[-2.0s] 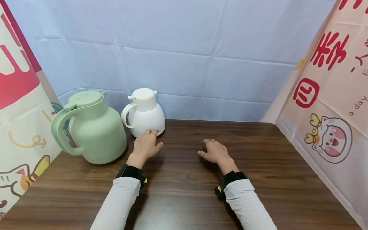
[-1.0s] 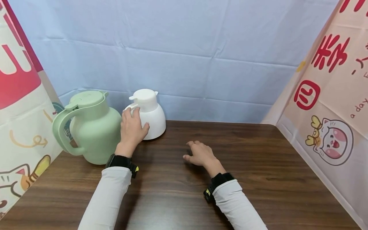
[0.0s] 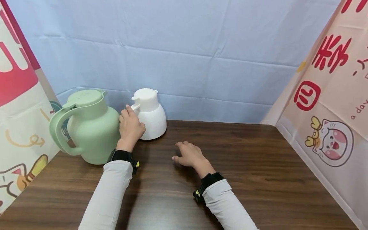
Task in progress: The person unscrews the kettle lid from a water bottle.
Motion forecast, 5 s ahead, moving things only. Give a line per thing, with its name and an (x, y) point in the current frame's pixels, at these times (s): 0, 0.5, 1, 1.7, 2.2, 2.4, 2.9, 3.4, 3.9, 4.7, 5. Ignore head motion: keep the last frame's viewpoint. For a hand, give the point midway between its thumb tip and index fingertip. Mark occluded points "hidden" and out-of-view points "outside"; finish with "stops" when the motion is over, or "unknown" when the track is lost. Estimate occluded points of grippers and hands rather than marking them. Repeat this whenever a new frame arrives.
white thermos kettle: (150, 118) (152, 117) (151, 119) (151, 119) (152, 121) (154, 123) (156, 126) (158, 130) (162, 135) (168, 140) (172, 142)
white kettle lid: (145, 94) (147, 94) (146, 95) (146, 96) (148, 98) (150, 99) (153, 102) (155, 105) (160, 110) (167, 114) (172, 116)
left hand: (138, 113) (140, 116) (146, 120) (145, 119) (145, 121) (146, 123) (148, 126) (148, 130) (149, 135) (151, 139) (156, 141)
right hand: (178, 150) (179, 151) (177, 150) (175, 148) (175, 147) (176, 148) (182, 150) (186, 152) (190, 153) unknown

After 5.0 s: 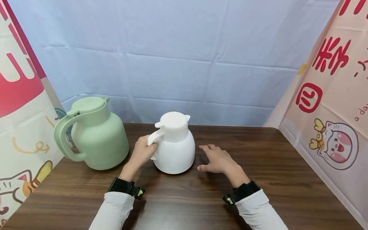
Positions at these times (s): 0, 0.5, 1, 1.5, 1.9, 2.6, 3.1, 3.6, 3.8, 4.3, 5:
white thermos kettle: (174, 146) (182, 150) (187, 154) (190, 155) stops
white kettle lid: (174, 120) (182, 123) (188, 127) stops
left hand: (158, 145) (166, 148) (173, 151) stops
right hand: (203, 156) (209, 160) (218, 159) (221, 160) (223, 158) (218, 149) (212, 140) (200, 133) (195, 131) (186, 128) (184, 129)

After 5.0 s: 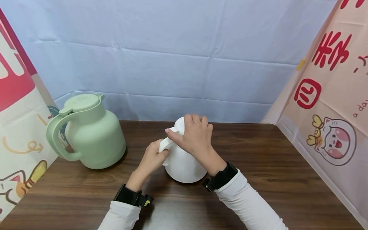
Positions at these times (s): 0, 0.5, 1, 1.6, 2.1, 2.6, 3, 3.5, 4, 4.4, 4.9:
right hand: (182, 127) (181, 127) (182, 132) (183, 132) (185, 134) (186, 134) (189, 136) (191, 137) (190, 138) stops

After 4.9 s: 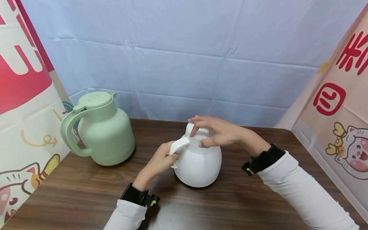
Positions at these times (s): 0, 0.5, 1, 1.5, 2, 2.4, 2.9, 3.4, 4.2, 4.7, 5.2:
right hand: (201, 140) (205, 133) (211, 141) (216, 141) (220, 139) (221, 135) (222, 129) (217, 121) (204, 116) (194, 116) (184, 126)

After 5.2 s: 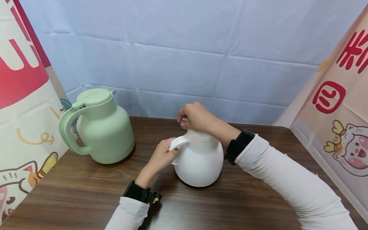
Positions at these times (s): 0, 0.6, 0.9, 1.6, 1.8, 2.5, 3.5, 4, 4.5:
right hand: (185, 124) (188, 136) (191, 139) (208, 144) (214, 144) (225, 136) (212, 131) (200, 129) (199, 133)

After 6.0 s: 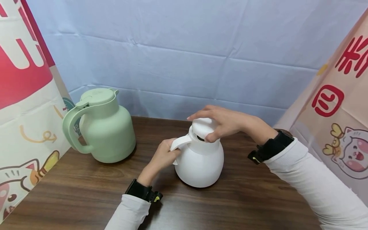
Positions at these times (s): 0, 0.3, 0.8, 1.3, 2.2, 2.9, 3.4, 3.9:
white kettle lid: (206, 128) (215, 127) (235, 129) (246, 130) (244, 150) (243, 162) (244, 165) (246, 158)
right hand: (202, 129) (212, 129) (230, 131) (240, 132) (238, 152) (237, 164) (238, 155) (252, 146)

